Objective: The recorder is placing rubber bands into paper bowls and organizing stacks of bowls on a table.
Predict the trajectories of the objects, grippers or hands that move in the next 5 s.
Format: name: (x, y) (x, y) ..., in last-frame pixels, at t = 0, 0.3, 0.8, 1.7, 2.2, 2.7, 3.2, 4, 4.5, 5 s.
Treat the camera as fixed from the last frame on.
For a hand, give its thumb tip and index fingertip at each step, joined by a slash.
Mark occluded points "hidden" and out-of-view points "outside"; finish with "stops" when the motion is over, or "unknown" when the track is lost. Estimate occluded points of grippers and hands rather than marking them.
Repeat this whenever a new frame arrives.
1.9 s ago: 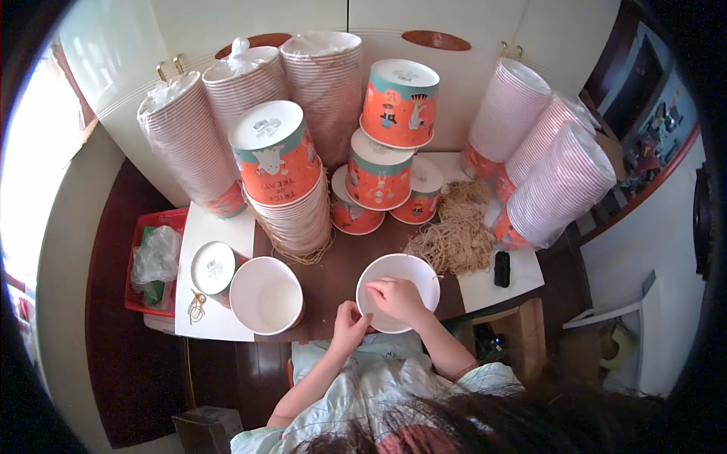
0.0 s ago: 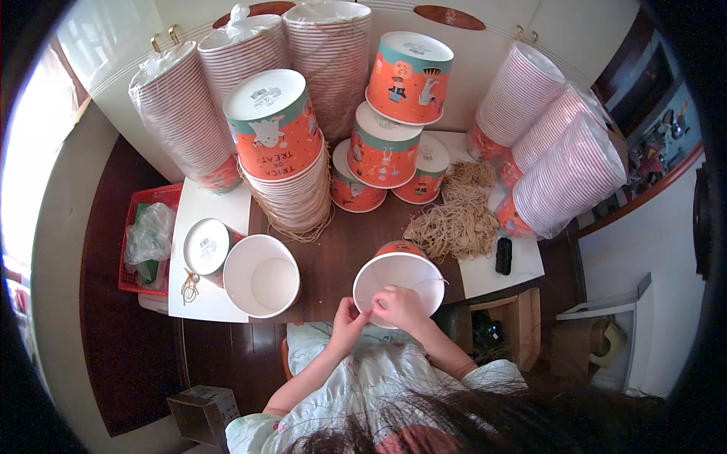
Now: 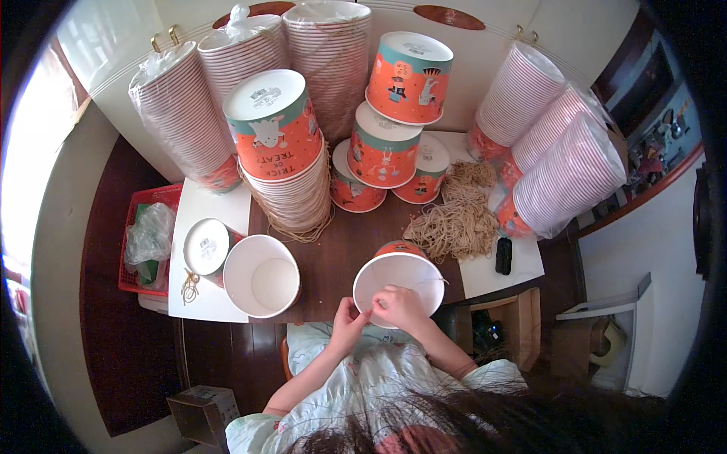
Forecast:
orange and teal paper bucket: (399, 285) (396, 284) (397, 281) (388, 259) stops
piece of tan twine: (416, 285) (413, 284) (412, 279) (369, 300) (364, 297) (375, 283) (367, 283) (357, 287) stops
left hand: (369, 310)/(362, 302) (368, 310)/(360, 300) (373, 311)/(361, 297) (362, 302)/(363, 300) (344, 300)/(345, 303) (370, 285)/(369, 281) (361, 283)/(363, 281) (354, 290)/(348, 282) (354, 297)/(349, 291) (344, 291)/(344, 287)
right hand: (375, 304)/(378, 303) (375, 306)/(376, 303) (372, 304)/(372, 303) (380, 291)/(377, 283) (382, 288)/(376, 276) (385, 283)/(379, 279) (377, 283)/(378, 279) (358, 294)/(362, 284) (360, 291)/(365, 280) (363, 291)/(367, 279)

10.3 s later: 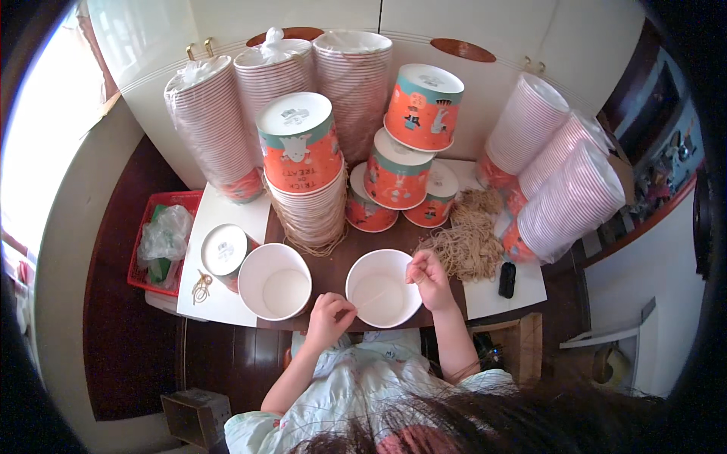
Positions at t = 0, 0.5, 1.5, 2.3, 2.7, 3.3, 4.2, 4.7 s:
orange and teal paper bucket: (384, 288) (385, 285) (387, 284) (387, 288) (400, 296) (284, 73) (297, 139) (297, 139)
orange and teal paper bucket: (275, 281) (275, 281) (275, 281) (275, 281) (275, 281) (275, 281) (275, 286) (312, 289)
piece of tan twine: (383, 294) (355, 309) (358, 313) (366, 312) (421, 299) hidden hidden hidden
left hand: (353, 312)/(351, 308) (352, 313)/(349, 309) (354, 317)/(351, 313) (352, 316)/(351, 316) (361, 304)/(355, 310) (240, 127)/(239, 126) (292, 154)/(281, 120) (275, 237)/(268, 211)
right hand: (410, 270)/(412, 264) (361, 311)/(359, 304) (357, 313)/(361, 309) (375, 311)/(377, 304) (372, 343)/(367, 337) (298, 204)/(289, 192) (311, 312)/(299, 290) (356, 299)/(351, 298)

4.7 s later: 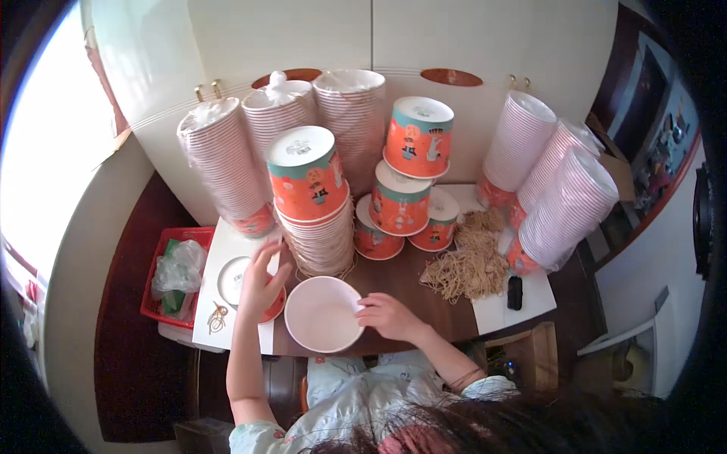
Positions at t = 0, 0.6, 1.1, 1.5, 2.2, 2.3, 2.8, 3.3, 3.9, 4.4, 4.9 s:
orange and teal paper bucket: (325, 314) (367, 306) (367, 304) (367, 304) (367, 304) (367, 304) (367, 304) (367, 304) (367, 304) (367, 304) (376, 315)
piece of tan twine: hidden (423, 279) (426, 235) (400, 265) (369, 292) (372, 287) (390, 275) (365, 309) (351, 318) (354, 320) (350, 338)
left hand: (288, 266)/(281, 243) (334, 314)/(327, 298) (330, 312)/(321, 295) (369, 314)/(366, 299) (363, 300)/(362, 293) (353, 298)/(353, 294) (330, 306)/(329, 304) (339, 318)/(340, 313) (350, 325)/(348, 315) (340, 323)/(330, 323) (343, 330)/(339, 337)
right hand: (368, 322)/(363, 322) (423, 264)/(428, 264) (438, 227)/(434, 228) (426, 248)/(418, 252) (391, 285)/(387, 287) (405, 277)/(401, 277) (460, 244)/(454, 250) (395, 279)/(396, 279) (353, 322)/(354, 319) (363, 317)/(363, 316) (361, 338)/(362, 333)

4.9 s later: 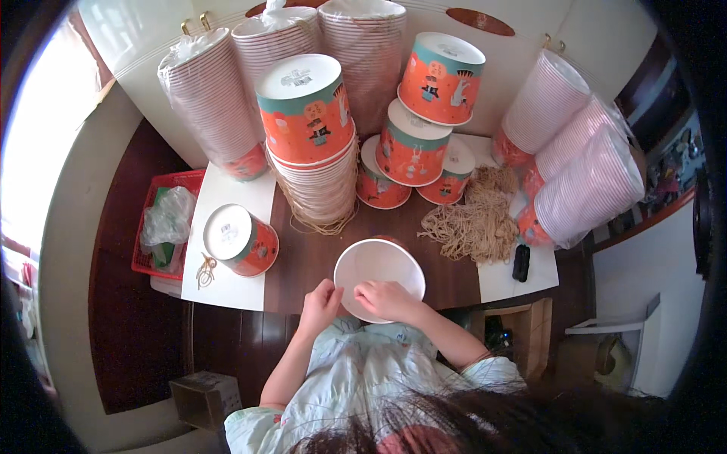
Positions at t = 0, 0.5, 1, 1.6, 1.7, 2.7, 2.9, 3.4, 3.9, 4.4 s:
orange and teal paper bucket: (379, 277) (381, 278) (380, 276) (384, 260) stops
piece of tan twine: (348, 297) (350, 299) (350, 299) (351, 288) (357, 290) (365, 279) (373, 281) (370, 279) (363, 285) (355, 289)
left hand: (341, 288)/(336, 295) (342, 288)/(337, 297) (343, 289)/(338, 296) (345, 288)/(344, 286) (350, 292)/(347, 287) (344, 285)/(345, 279) (367, 286)/(366, 277) (358, 287)/(359, 286) (357, 284)/(357, 285) (353, 284)/(349, 284)
right hand: (360, 299)/(361, 293) (360, 301)/(362, 296) (359, 301)/(361, 297) (360, 290)/(362, 287) (361, 288)/(363, 284) (379, 283)/(377, 275) (380, 276)/(375, 273) (384, 279)/(377, 277) (369, 287)/(368, 283) (359, 304)/(361, 298)

